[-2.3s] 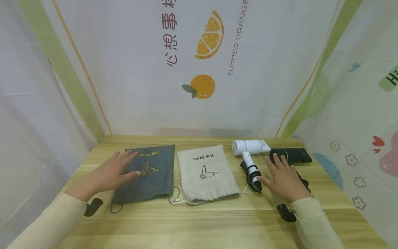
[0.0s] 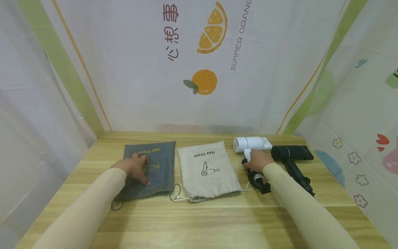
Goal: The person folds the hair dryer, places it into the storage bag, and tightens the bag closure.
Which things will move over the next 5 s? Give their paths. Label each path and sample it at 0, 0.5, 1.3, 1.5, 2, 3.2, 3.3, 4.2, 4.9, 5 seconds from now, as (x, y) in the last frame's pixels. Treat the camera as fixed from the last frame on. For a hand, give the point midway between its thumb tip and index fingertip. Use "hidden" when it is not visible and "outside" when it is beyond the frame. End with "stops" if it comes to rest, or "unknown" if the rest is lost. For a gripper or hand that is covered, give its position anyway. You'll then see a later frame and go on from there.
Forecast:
white hair dryer: (248, 147) (248, 146) (247, 147) (246, 146) (246, 146) (240, 144) (238, 144) (236, 143) (233, 144) (233, 144)
right hand: (245, 165) (244, 169) (244, 169) (243, 168) (244, 167) (252, 157) (251, 156) (250, 156) (249, 159) (249, 159)

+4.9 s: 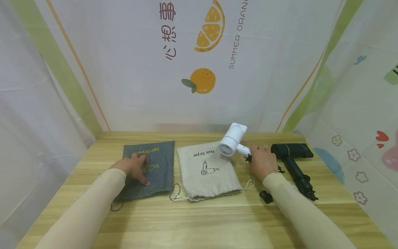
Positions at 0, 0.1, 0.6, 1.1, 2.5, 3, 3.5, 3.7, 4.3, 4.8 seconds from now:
white hair dryer: (233, 143) (232, 143) (228, 144) (225, 146) (218, 150) (215, 152) (214, 152) (213, 154) (209, 155) (205, 158)
right hand: (248, 158) (248, 158) (244, 158) (243, 159) (236, 162) (235, 163) (234, 164) (232, 165) (230, 166) (227, 168)

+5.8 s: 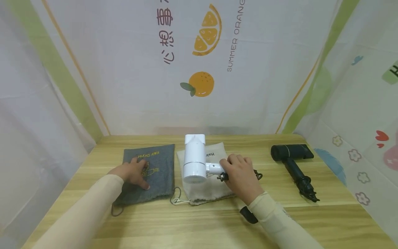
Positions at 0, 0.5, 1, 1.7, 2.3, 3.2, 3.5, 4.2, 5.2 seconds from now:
white hair dryer: (198, 165) (197, 164) (197, 162) (197, 160) (195, 157) (193, 158) (191, 158) (187, 156) (187, 158)
left hand: (145, 177) (146, 177) (161, 168) (180, 167) (188, 165) (194, 162) (194, 162) (191, 159) (189, 159)
right hand: (221, 172) (220, 171) (220, 170) (219, 169) (217, 167) (214, 167) (213, 166) (212, 161) (212, 161)

